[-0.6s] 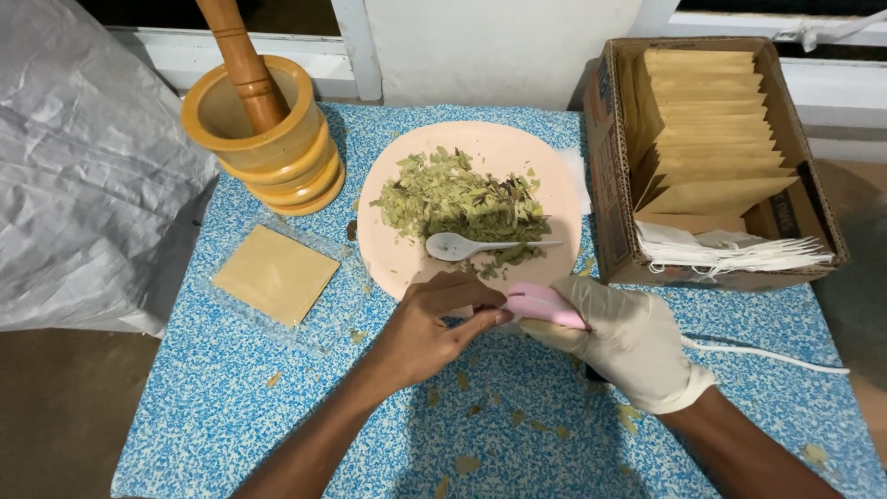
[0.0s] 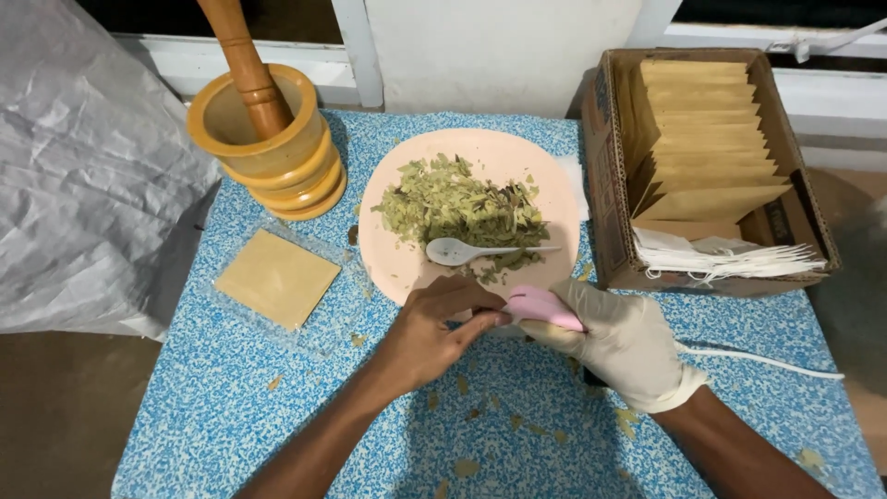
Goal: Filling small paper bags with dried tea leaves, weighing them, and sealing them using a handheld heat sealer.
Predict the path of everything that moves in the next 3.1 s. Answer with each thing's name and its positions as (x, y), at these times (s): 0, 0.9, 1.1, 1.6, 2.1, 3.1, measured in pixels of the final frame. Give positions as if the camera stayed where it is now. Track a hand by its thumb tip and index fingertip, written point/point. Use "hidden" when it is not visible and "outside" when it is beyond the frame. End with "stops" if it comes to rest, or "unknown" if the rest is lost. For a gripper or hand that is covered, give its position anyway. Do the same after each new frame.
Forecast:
right hand: (528, 320)/(555, 312) (528, 338)/(550, 310) (533, 340)/(531, 304) (536, 335)/(522, 300) (533, 331)/(531, 306) (534, 336)/(533, 309)

